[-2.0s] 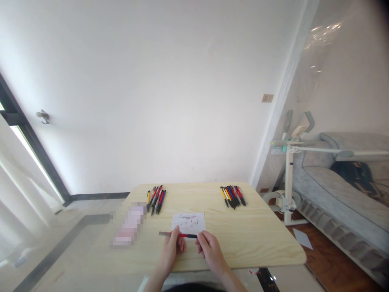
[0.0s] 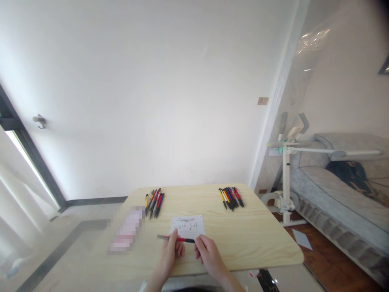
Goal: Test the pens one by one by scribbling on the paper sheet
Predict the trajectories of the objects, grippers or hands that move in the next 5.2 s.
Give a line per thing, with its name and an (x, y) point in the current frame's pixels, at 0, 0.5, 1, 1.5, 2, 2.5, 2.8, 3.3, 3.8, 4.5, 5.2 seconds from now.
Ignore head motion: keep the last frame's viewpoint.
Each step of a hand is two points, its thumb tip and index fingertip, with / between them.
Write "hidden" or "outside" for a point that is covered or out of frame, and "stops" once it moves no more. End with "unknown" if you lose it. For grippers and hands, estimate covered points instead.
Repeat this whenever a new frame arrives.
right hand: (196, 237)/(195, 252) (196, 238)/(194, 251) (194, 240)/(194, 249) (194, 241)/(193, 243) (198, 235)/(195, 249) (196, 238)/(195, 250) (195, 240)/(195, 249) (195, 241)/(194, 242) (194, 243)/(194, 240) (195, 239)/(194, 249) (194, 241)/(193, 241)

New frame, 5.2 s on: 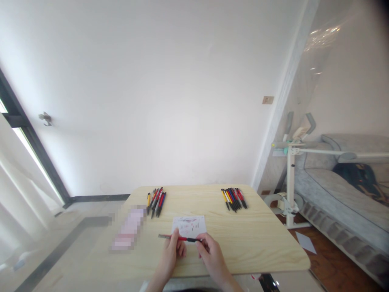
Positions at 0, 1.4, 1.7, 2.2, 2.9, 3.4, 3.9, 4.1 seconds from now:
right hand: (197, 242)/(195, 242) (199, 238)/(199, 249) (199, 238)/(199, 250) (198, 240)/(196, 245) (198, 244)/(197, 243) (197, 245)/(196, 239) (196, 244)/(193, 241) (195, 242)/(193, 239)

